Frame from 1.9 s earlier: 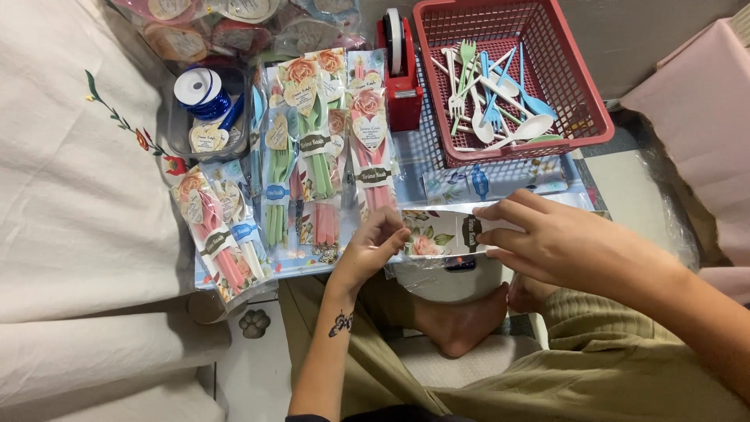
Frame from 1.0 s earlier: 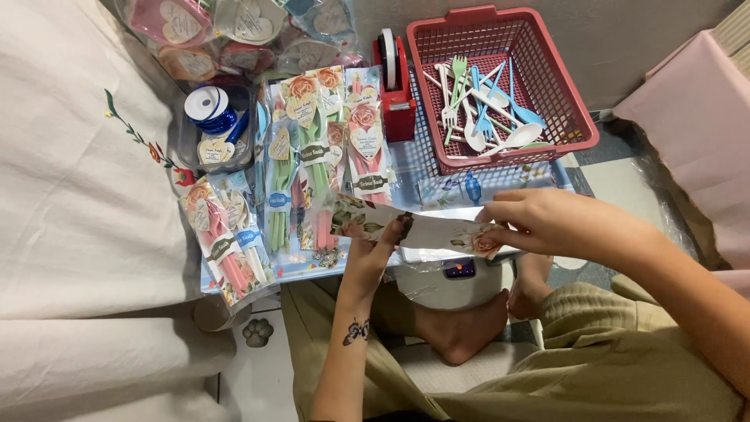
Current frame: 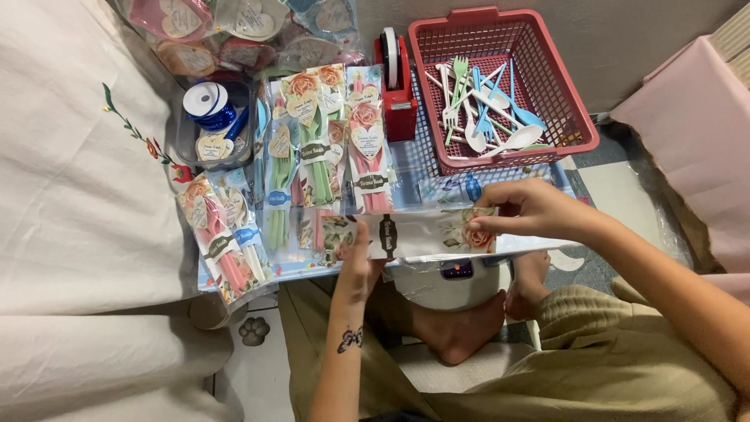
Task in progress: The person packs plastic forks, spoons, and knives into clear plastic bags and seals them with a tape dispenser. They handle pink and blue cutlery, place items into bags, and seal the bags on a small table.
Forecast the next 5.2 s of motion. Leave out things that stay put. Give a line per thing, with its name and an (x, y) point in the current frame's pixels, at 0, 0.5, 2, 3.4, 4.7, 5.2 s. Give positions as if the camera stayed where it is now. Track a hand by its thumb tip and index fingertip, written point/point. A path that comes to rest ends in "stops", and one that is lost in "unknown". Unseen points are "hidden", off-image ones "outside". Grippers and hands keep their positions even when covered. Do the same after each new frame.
clear bag with floral card: (410, 234) (398, 236) (415, 215) (396, 199) (408, 206) (405, 207)
blue plastic spoon: (514, 109) (514, 109) (514, 109) (555, 108) (468, 178) (441, 189)
left hand: (378, 231)/(389, 239) (371, 227)/(398, 252) (359, 221)/(389, 225) (351, 220)/(366, 221) (368, 223)/(383, 236) (373, 225)/(386, 245)
right hand: (476, 227)/(472, 229) (481, 231)/(458, 220) (538, 171)/(537, 167) (599, 93)/(597, 99) (513, 156)/(522, 148) (490, 163)/(484, 154)

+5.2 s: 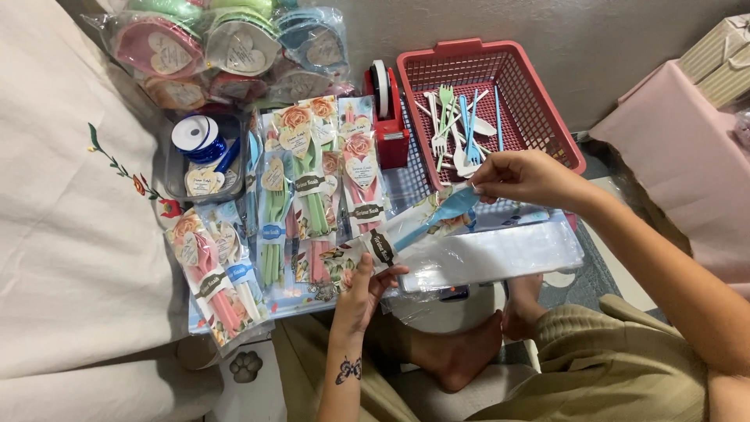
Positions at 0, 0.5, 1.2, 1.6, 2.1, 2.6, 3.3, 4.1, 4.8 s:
clear bag with floral card: (398, 238) (388, 238) (374, 236) (375, 234) (375, 237) (376, 235) (376, 234) (375, 233) (385, 236)
blue plastic spoon: (434, 219) (419, 223) (376, 240) (370, 239) (370, 242) (373, 239) (373, 239) (374, 238) (383, 241)
blue plastic fork: (468, 132) (468, 132) (468, 132) (468, 132) (468, 132) (444, 130) (438, 118) (519, 167) (427, 219)
left hand: (367, 256)/(381, 276) (349, 257)/(375, 260) (333, 249)/(354, 255) (333, 248)/(354, 239) (329, 252)/(354, 246) (333, 253)/(356, 248) (335, 250)/(357, 246) (339, 251)/(360, 254) (352, 253)/(374, 262)
right hand: (481, 194)/(474, 185) (466, 191)/(460, 194) (444, 233)/(431, 230) (499, 119)/(499, 122) (476, 157)/(486, 152) (470, 160)/(478, 152) (459, 142)/(461, 131) (571, 143)/(562, 146) (474, 194)/(470, 192)

